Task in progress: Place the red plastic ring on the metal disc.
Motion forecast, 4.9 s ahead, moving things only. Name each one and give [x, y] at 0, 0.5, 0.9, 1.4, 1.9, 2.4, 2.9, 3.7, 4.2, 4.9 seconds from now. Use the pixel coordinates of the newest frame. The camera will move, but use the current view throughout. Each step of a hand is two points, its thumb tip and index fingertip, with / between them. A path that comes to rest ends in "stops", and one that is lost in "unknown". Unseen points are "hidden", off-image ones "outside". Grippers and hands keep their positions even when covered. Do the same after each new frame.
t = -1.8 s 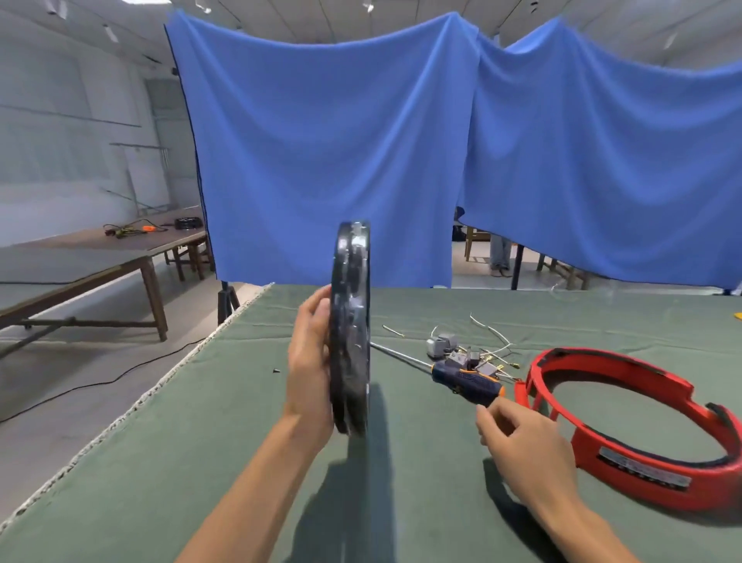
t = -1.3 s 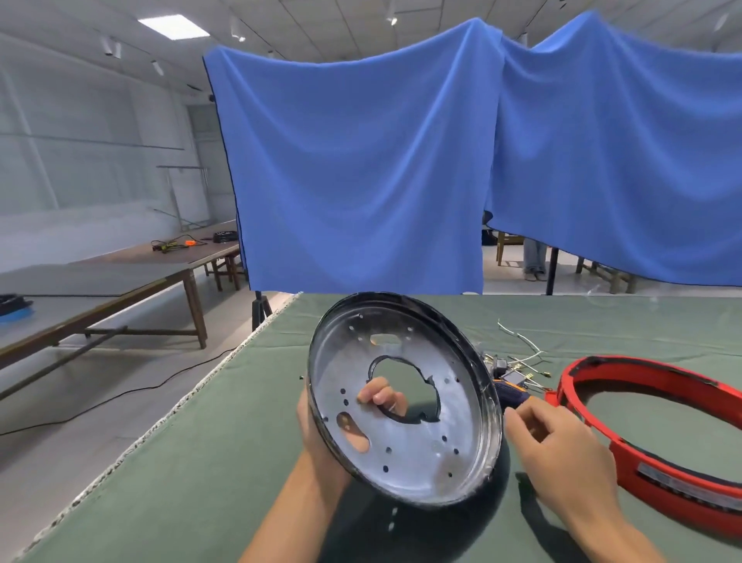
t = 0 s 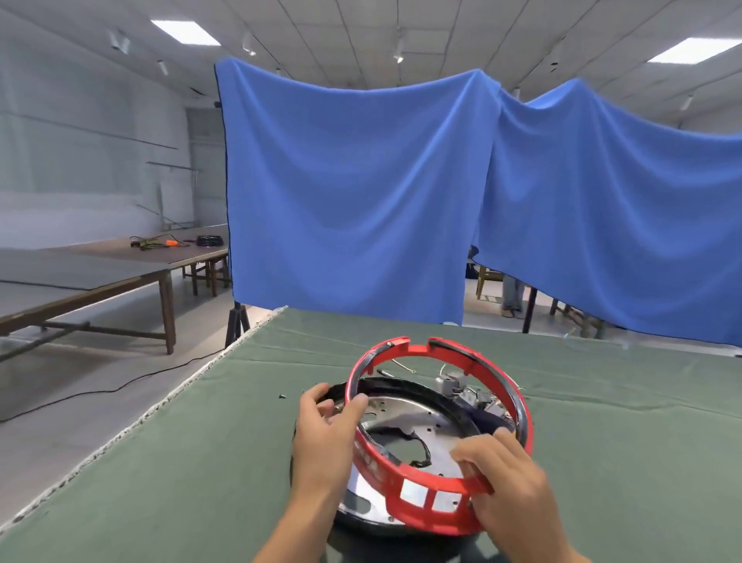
metal disc with black rim: [394, 455] [394, 455] [394, 455] [394, 455] [394, 455] [394, 455] [378, 408] [435, 410] [450, 417] [462, 400]
red plastic ring: [438, 435] [404, 390] [456, 378] [469, 390] [446, 398] [522, 396] [582, 389] [455, 486] [460, 490] [446, 472]
left hand: [365, 388]/[341, 384] [340, 368]/[337, 376] [431, 423]/[478, 386] [444, 462]/[453, 411] [356, 371]/[369, 375] [424, 456]/[423, 451] [430, 434]/[408, 448] [483, 505]/[459, 514] [410, 414]/[411, 440] [345, 413]/[348, 440]
right hand: [464, 440]/[453, 453] [460, 451]/[454, 416] [592, 395]/[517, 403] [530, 434]/[520, 445] [525, 416]/[509, 432] [593, 422]/[574, 425] [638, 434]/[619, 439] [545, 410]/[516, 433] [543, 425]/[538, 429] [561, 432]/[555, 430]

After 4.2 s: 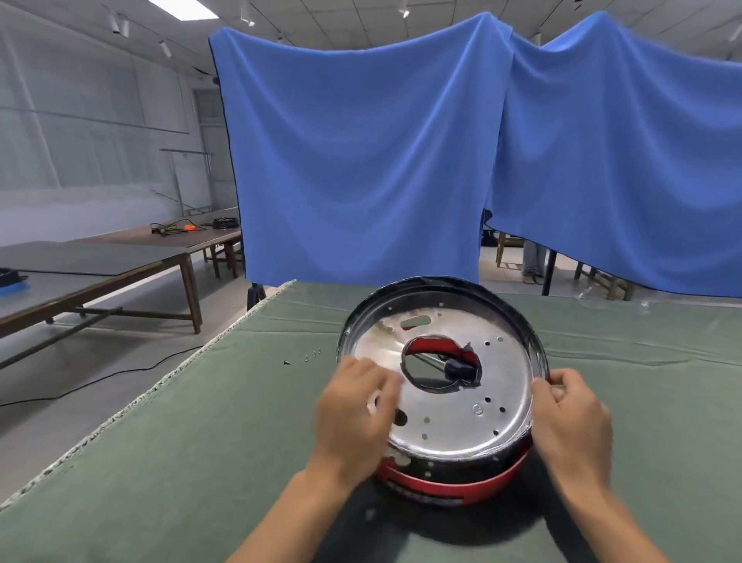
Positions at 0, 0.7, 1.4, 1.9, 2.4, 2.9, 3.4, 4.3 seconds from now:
metal disc with black rim: [442, 374] [457, 360] [479, 336] [472, 340] [454, 358] [422, 396] [415, 407] [433, 395]
red plastic ring: [446, 441] [439, 427] [409, 427] [408, 434] [408, 447] [409, 464] [405, 471] [393, 477]
left hand: [396, 370]/[400, 396] [340, 375]/[342, 399] [309, 363]/[330, 373] [311, 360]/[332, 377] [322, 366]/[338, 375] [324, 372]/[343, 378] [324, 385]/[340, 386] [327, 365]/[344, 359]
right hand: [540, 380]/[534, 384] [558, 386]/[552, 384] [574, 380]/[580, 413] [586, 375]/[565, 378] [561, 374]/[555, 401] [524, 393]/[543, 415] [372, 397]/[383, 410] [330, 427]/[340, 437]

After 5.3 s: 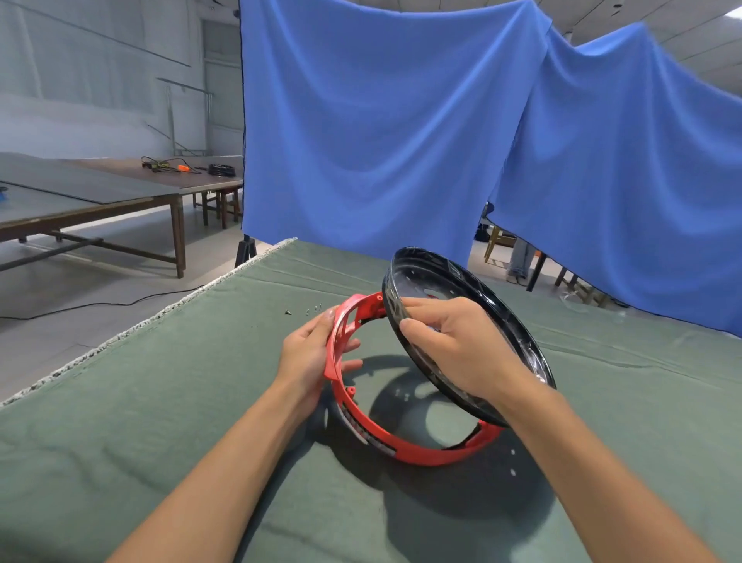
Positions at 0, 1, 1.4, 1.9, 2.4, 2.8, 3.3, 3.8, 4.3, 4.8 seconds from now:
metal disc with black rim: [467, 334] [454, 341] [446, 322] [436, 340] [424, 361] [415, 365] [439, 385] [441, 392] [440, 391] [432, 391]
red plastic ring: [415, 381] [399, 393] [415, 380] [395, 405] [377, 426] [409, 436] [422, 450] [420, 465] stops
left hand: [333, 310]/[347, 311] [339, 315]/[350, 314] [338, 318]/[348, 319] [343, 317]/[352, 318] [353, 315]/[366, 328] [319, 370]/[317, 358] [350, 341]/[355, 356] [283, 322]/[290, 306] [268, 330]/[276, 327] [338, 275]/[344, 281]
right hand: [407, 318]/[401, 334] [400, 387]/[376, 378] [445, 331]/[426, 338] [377, 364]/[372, 379] [348, 381]/[363, 402] [394, 358]/[391, 367] [356, 380]/[362, 341] [351, 372]/[366, 345] [351, 370]/[365, 342] [376, 325]/[384, 327]

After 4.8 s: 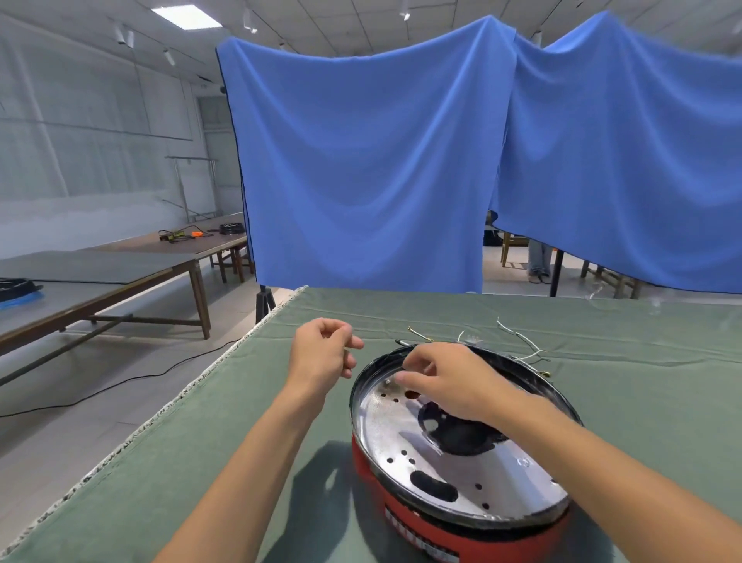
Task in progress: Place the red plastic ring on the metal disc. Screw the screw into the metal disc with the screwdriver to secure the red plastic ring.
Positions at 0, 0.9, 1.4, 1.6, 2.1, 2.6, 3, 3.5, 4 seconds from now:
black and orange screwdriver: hidden [416, 333] [403, 279] [402, 304] [443, 354] [426, 335] [459, 355] [458, 363] [458, 365]
left hand: [345, 328]/[352, 334] [376, 313]/[379, 312] [355, 312]/[372, 304] [377, 298]/[388, 301] [377, 283]/[395, 295] [345, 299]/[359, 304] [319, 328]/[327, 322] [330, 336]/[334, 324] [324, 330]/[332, 320]
right hand: [391, 374]/[401, 373] [422, 331]/[419, 333] [394, 272]/[388, 270] [391, 295]/[384, 294] [425, 317]/[427, 308] [430, 341]/[451, 345] [465, 362]/[484, 370] [470, 374]/[474, 370] [464, 368]/[489, 395]

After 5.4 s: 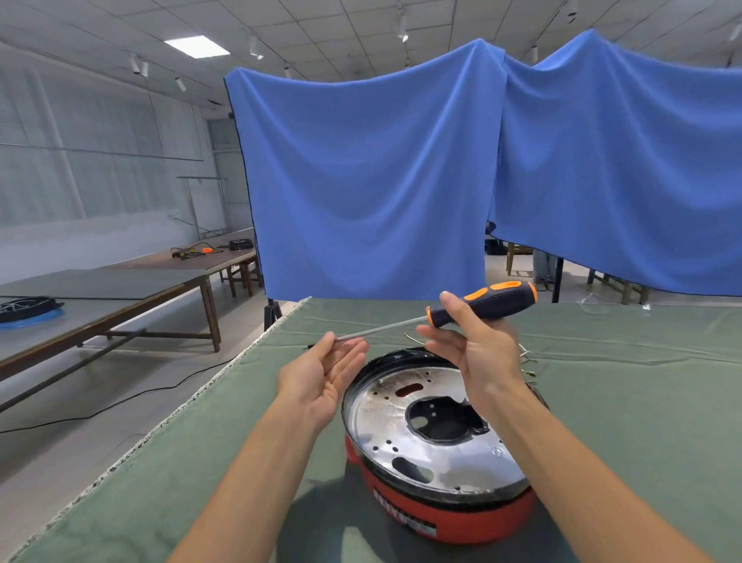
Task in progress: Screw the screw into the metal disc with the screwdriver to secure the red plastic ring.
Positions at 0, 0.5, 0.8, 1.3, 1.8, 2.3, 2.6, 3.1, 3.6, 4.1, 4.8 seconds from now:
metal disc with black rim: [445, 424] [454, 424] [464, 413] [448, 430] [449, 427] [441, 455] [436, 474] [446, 475] [459, 471] [441, 470] [441, 473]
red plastic ring: [441, 508] [441, 508] [441, 508] [441, 508] [441, 508] [373, 516] [420, 441] [420, 443] [467, 433] stops
black and orange screwdriver: [438, 316] [465, 312] [473, 309] [477, 315] [509, 321] [496, 314] [504, 311] [455, 300] [454, 298] [453, 301] [449, 302]
small dark screw: [308, 346] [342, 330] [352, 324] [358, 345] [378, 364] [379, 382] [401, 397] [375, 391] [379, 397] [375, 395] [372, 396]
left hand: [336, 334]/[353, 342] [354, 409]/[347, 414] [368, 377]/[361, 385] [354, 402]/[356, 414] [364, 428]/[356, 433] [376, 399]/[376, 396] [403, 399]/[410, 399] [360, 386]/[374, 382] [372, 399]/[382, 399] [356, 404]/[371, 401] [350, 411]/[374, 401]
right hand: [439, 296]/[449, 304] [467, 294]/[477, 303] [480, 289]/[486, 296] [487, 292]/[489, 305] [522, 294]/[519, 307] [503, 285]/[502, 298] [509, 282]/[512, 297] [454, 270]/[458, 286] [453, 271]/[458, 285] [453, 272]/[456, 289] [448, 275]/[453, 291]

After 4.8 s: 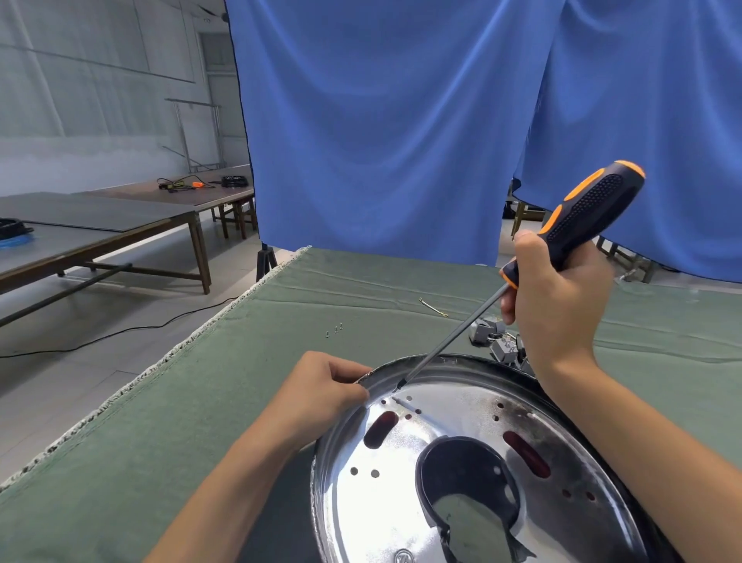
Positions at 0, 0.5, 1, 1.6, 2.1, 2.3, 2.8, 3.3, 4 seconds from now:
black and orange screwdriver: [516, 273] [514, 274] [501, 275] [485, 274] [412, 247] [405, 249] [413, 250] [408, 246] [392, 246]
small dark screw: [395, 389] [394, 386] [388, 394] [384, 399] [381, 402] [380, 404] [379, 405] stops
right hand: [522, 235]/[523, 257] [522, 233]/[519, 259] [505, 236]/[509, 262] [483, 233]/[497, 257] [383, 243]/[393, 234] [382, 255]/[382, 248] [370, 247]/[408, 243] [358, 218]/[388, 248] [366, 229]/[372, 246]

